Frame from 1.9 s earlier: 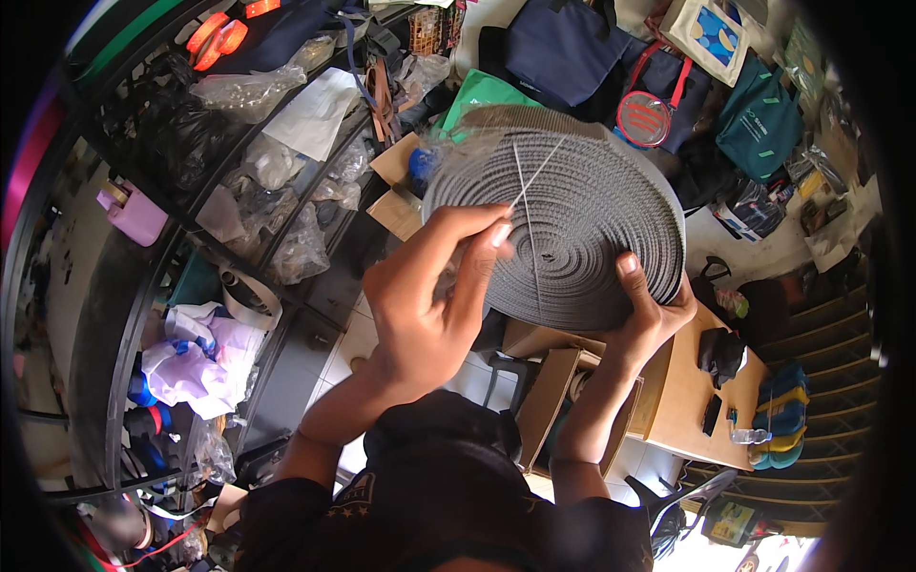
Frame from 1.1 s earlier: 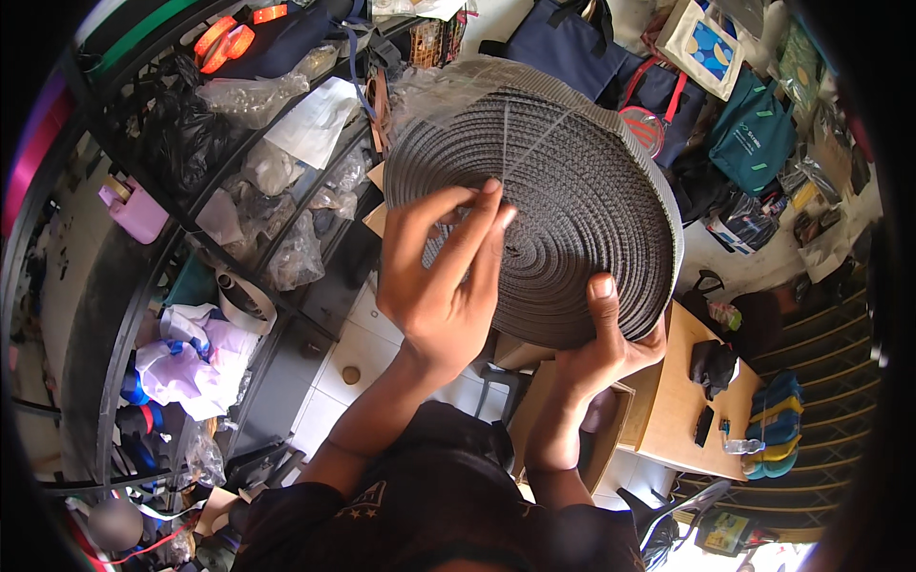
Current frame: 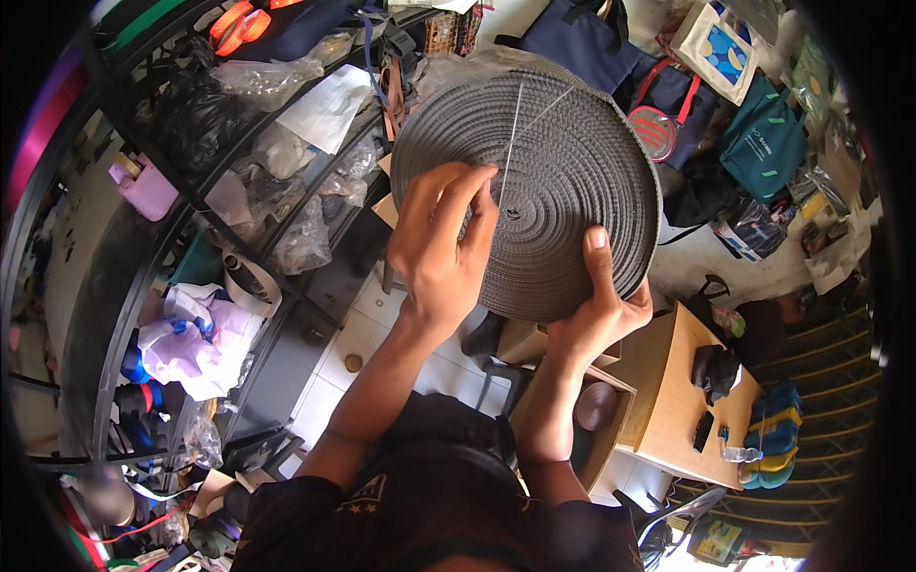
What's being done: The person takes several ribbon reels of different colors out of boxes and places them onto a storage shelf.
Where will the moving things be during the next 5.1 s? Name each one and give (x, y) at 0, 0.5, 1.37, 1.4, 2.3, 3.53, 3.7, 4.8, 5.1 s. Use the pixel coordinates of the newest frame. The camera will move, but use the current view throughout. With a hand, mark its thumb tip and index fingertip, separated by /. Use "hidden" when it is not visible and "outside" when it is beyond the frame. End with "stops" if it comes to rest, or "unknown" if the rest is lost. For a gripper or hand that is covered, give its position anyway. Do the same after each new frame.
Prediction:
grey ribbon reel: (527, 193) (460, 184) (334, 168) (331, 167) (309, 141) (358, 134) (360, 137) (313, 172) (313, 177)
left hand: (482, 188)/(484, 165) (430, 191)/(419, 170) (301, 176)/(304, 170) (299, 175)/(302, 169) (274, 150)/(267, 147) (277, 108)/(274, 104) (275, 106)/(272, 104) (296, 160)/(303, 153) (265, 168)/(275, 161)
right hand: (594, 232)/(607, 224) (519, 213)/(539, 204) (383, 177)/(405, 162) (380, 177)/(402, 161) (341, 146)/(364, 133) (424, 133)/(440, 120) (437, 137)/(449, 122) (381, 132)/(383, 126) (374, 132)/(369, 126)

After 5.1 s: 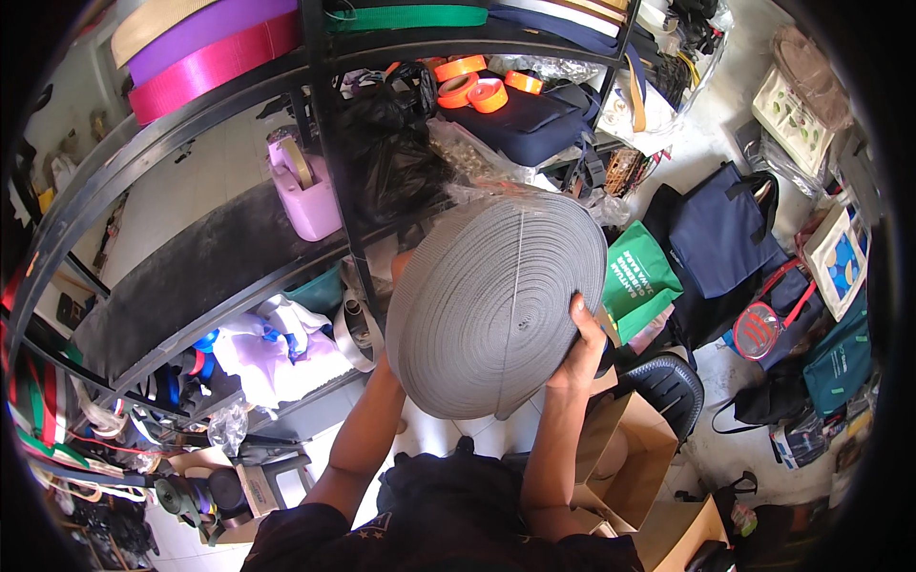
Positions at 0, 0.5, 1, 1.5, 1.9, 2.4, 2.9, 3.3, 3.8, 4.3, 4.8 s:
grey ribbon reel: (498, 305) (494, 314) (479, 317) (485, 305) (482, 305) (498, 277) (519, 166) (491, 76) outside outside outside
left hand: (457, 270)/(466, 265) (460, 268)/(469, 263) (454, 286)/(465, 281) (437, 271)/(450, 268) (426, 263)/(442, 262) (370, 237)/(407, 235) (471, 242)/(452, 211) (492, 149)/(469, 136) outside outside outside
right hand: (577, 298)/(563, 274) (569, 301)/(555, 277) (556, 301)/(545, 274) (560, 290)/(544, 273) (557, 291)/(539, 271) (588, 271)/(567, 249) (642, 172)/(607, 157) (617, 162)/(623, 142) (635, 7)/(618, 3) outside outside

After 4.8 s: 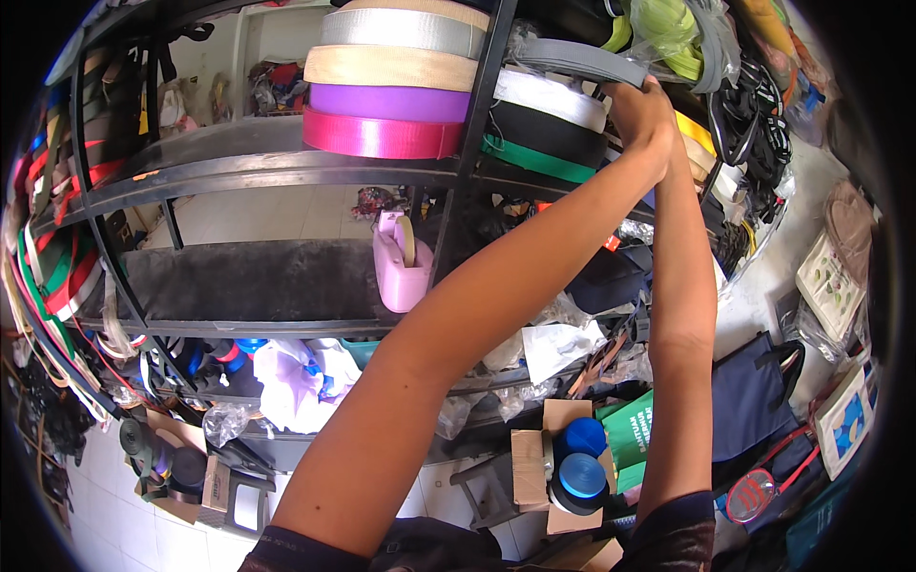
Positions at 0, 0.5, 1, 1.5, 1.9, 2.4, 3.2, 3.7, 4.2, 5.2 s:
grey ribbon reel: (580, 63) (534, 67) (542, 62) (566, 73) (572, 74) hidden hidden hidden hidden hidden
left hand: (642, 76)/(620, 85) (665, 129)/(642, 117) (607, 118)/(590, 76) (555, 84)/(566, 55) (554, 76)/(563, 50) (510, 434)/(513, 431) (487, 571)/(486, 571) outside outside (568, 566)/(558, 563)
right hand: (645, 96)/(634, 101) (630, 87)/(620, 91) (614, 71)/(603, 70) (617, 72)/(607, 68) (625, 78)/(609, 88) (534, 428)/(532, 424) outside outside outside outside

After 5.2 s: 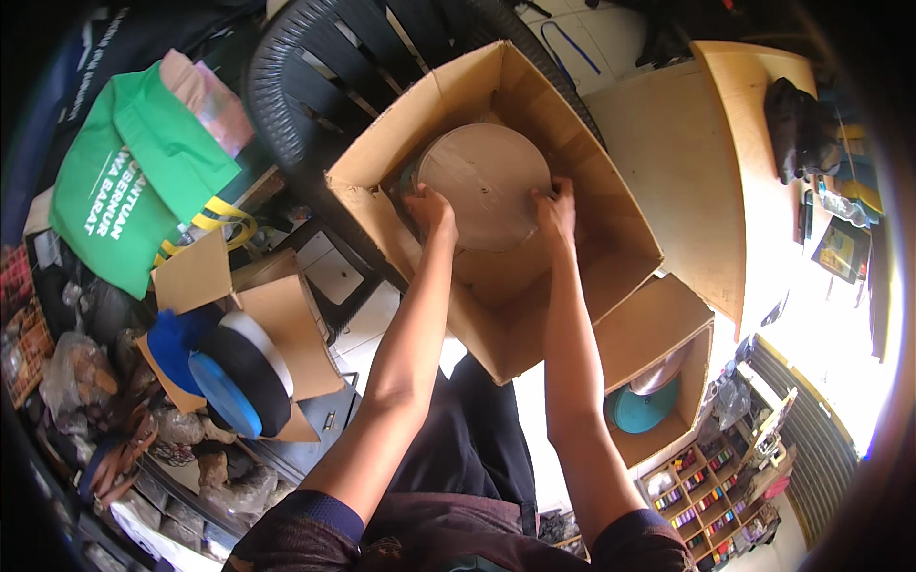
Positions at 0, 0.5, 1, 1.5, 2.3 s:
beige ribbon reel: (484, 186) (592, 557) outside hidden hidden
left hand: (425, 185)/(421, 195) (401, 483)/(372, 444) outside unknown
right hand: (539, 190)/(556, 181) outside/(738, 496) outside unknown

